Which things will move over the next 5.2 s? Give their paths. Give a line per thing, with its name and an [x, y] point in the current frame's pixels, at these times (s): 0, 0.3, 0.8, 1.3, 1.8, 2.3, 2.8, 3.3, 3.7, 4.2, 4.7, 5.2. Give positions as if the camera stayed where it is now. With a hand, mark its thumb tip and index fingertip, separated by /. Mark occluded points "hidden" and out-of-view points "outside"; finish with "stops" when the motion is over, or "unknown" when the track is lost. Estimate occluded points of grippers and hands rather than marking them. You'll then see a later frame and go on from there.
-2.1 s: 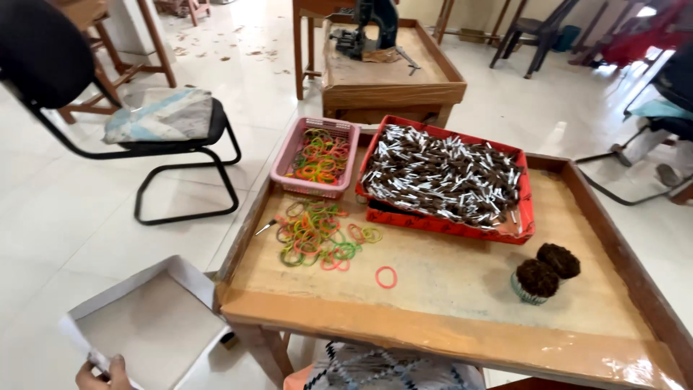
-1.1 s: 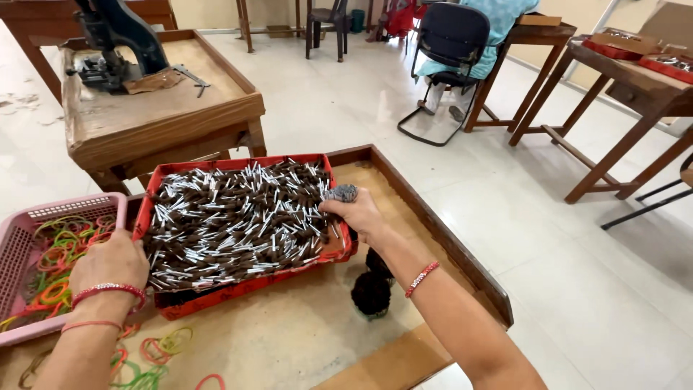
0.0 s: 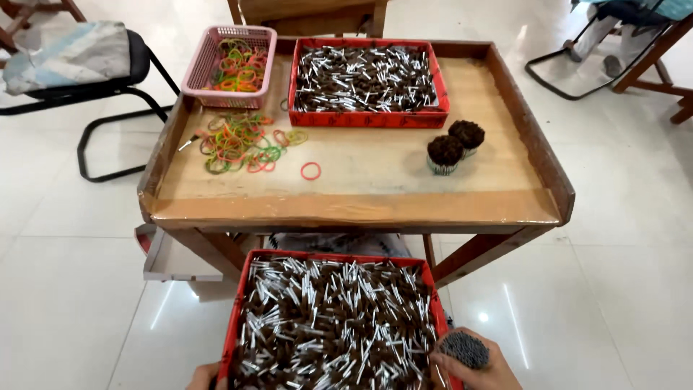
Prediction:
red tray of brush heads: [334, 330] [359, 329] [363, 323] stops
bundle of silver-ferruled brush heads: [463, 350] [467, 311] [402, 349] [360, 353] [377, 345] [374, 339] [377, 336] [377, 333] [374, 342] [381, 330] [372, 365] [385, 345]
right hand: [439, 358]/[442, 349] [443, 318]/[445, 315] [385, 353]/[385, 344] [351, 356]/[343, 355] [364, 351]/[359, 344] [363, 342]/[358, 337] [361, 347]/[362, 330] [361, 344]/[360, 323] [350, 363]/[355, 335] [372, 335]/[364, 326] [356, 370]/[352, 340] [367, 351]/[367, 338]

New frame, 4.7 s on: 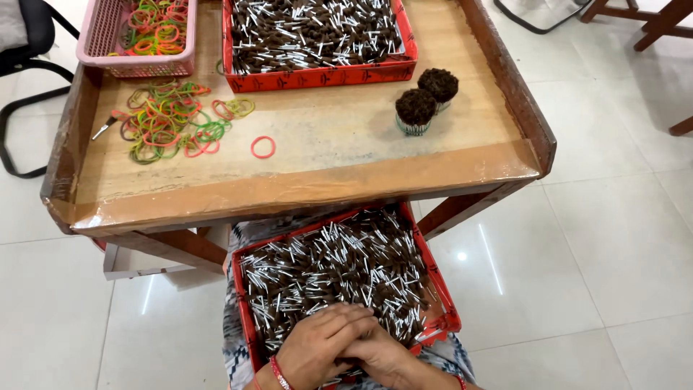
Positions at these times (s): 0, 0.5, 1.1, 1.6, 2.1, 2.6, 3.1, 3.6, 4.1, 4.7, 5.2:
bundle of silver-ferruled brush heads: [352, 334] [363, 313] [357, 303] [362, 297] [360, 302] [358, 330] [348, 317] [346, 308] [353, 298] [357, 298] [360, 289]
left hand: [351, 364]/[372, 319] [292, 271]/[300, 244] [325, 325]/[340, 302] [321, 320]/[323, 306] [361, 343]/[358, 276] [354, 363]/[370, 314] [274, 285]/[280, 257] [299, 313]/[307, 292] [348, 337]/[341, 285] [340, 290]/[343, 276] [345, 296]/[348, 280]
right hand: [335, 341]/[330, 312] [346, 321]/[345, 309] [351, 303]/[344, 302] [350, 304]/[344, 297] [346, 314]/[344, 294] [342, 347]/[335, 316] [333, 333]/[333, 315] [338, 312]/[334, 306] [343, 312]/[338, 297] [343, 318]/[342, 292] [352, 300]/[346, 290]

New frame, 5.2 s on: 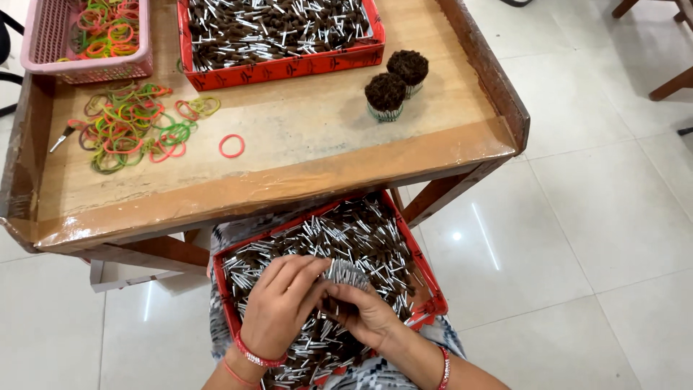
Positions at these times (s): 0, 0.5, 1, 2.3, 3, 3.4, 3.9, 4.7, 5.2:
bundle of silver-ferruled brush heads: [344, 280] [349, 276] [341, 291] [342, 318] [339, 296] [332, 289] [347, 281] [344, 286] [348, 276]
left hand: [325, 289]/[326, 272] [325, 315]/[324, 302] [317, 292]/[322, 268] [341, 353]/[353, 306] [267, 270]/[268, 254] [306, 334]/[321, 302] [302, 309]/[295, 300] [305, 278]/[305, 263] [331, 324]/[336, 305]
right hand: [337, 292]/[330, 282] [336, 288]/[331, 279] [329, 309]/[325, 281] [325, 337]/[315, 311] [326, 310]/[322, 301] [329, 295]/[323, 294] [332, 294]/[329, 281] [333, 299]/[326, 285] [337, 282]/[329, 276]

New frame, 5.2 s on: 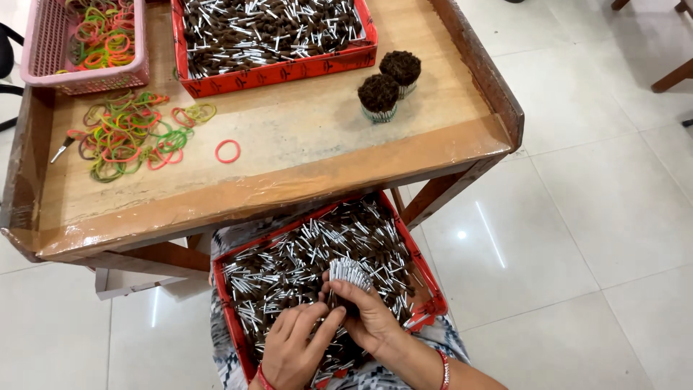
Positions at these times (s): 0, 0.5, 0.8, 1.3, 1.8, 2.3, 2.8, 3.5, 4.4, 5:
bundle of silver-ferruled brush heads: [349, 277] [349, 280] [345, 283] [347, 291] [345, 302] [362, 264] [346, 293] [332, 315] [330, 294] [353, 277]
left hand: [331, 327]/[336, 308] [316, 294]/[313, 286] [329, 301]/[319, 264] [342, 323]/[348, 270] [339, 336]/[359, 290] [325, 304]/[317, 294] [346, 328]/[330, 273] [283, 297]/[280, 272] [304, 337]/[316, 308] [302, 302]/[302, 288]
right hand: [337, 284]/[330, 278] [336, 291]/[333, 277] [334, 297]/[328, 282] [332, 307]/[329, 283] [324, 318]/[318, 290] [351, 273]/[340, 265] [335, 309]/[331, 283] [323, 341]/[317, 305] [327, 299]/[320, 298] [341, 289]/[339, 277]

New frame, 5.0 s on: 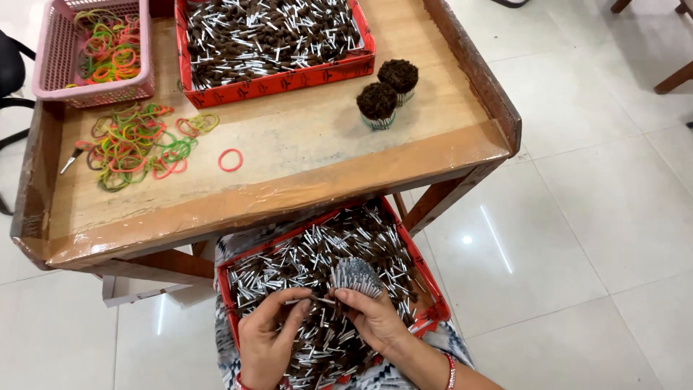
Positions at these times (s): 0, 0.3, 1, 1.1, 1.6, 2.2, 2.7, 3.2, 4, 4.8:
bundle of silver-ferruled brush heads: [355, 281] [354, 282] [358, 283] [359, 282] [357, 288] [358, 303] [353, 321] [338, 306] [336, 292] [346, 296]
left hand: [305, 306]/[305, 292] [307, 295]/[306, 281] [335, 312]/[330, 269] [334, 312]/[331, 269] [352, 323]/[354, 267] [354, 335]/[370, 278] [353, 361]/[360, 312] [260, 268]/[253, 259] [319, 342]/[328, 321] [350, 335]/[344, 268]
right hand: [344, 293]/[342, 281] [343, 297]/[341, 281] [341, 302]/[349, 268] [342, 301]/[348, 271] [343, 304]/[340, 285] [337, 315]/[333, 289] [338, 342]/[326, 316] [327, 331]/[324, 298] [331, 303]/[323, 298] [331, 315]/[326, 287]

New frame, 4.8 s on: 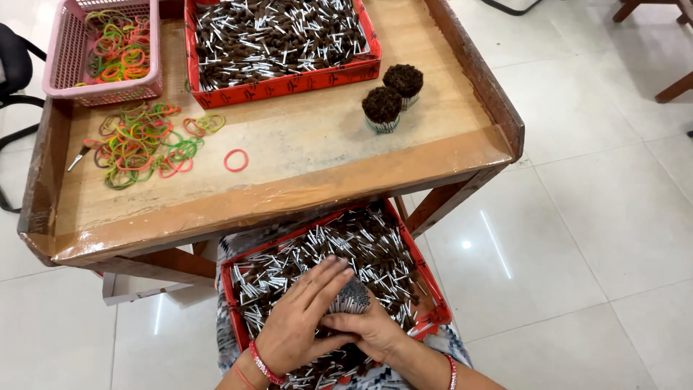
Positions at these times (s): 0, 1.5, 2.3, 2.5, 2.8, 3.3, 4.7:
bundle of silver-ferruled brush heads: [348, 298] [363, 262] [326, 225] [351, 230] [351, 269] [341, 280] [362, 270]
green rubber band: hidden [180, 135] [283, 223] [308, 247] [286, 279] [343, 262] [365, 294]
left hand: [352, 336]/[347, 269] [178, 128]/[179, 122] [284, 224]/[284, 210] [286, 243]/[286, 234] [268, 281]/[281, 279] [355, 313]/[332, 246] [338, 310]/[351, 241]
right hand: [332, 317]/[328, 289] [352, 261]/[346, 240] [300, 246]/[314, 202] [326, 254]/[335, 212] [338, 293]/[338, 249] [329, 288]/[335, 242] [334, 295]/[341, 245]

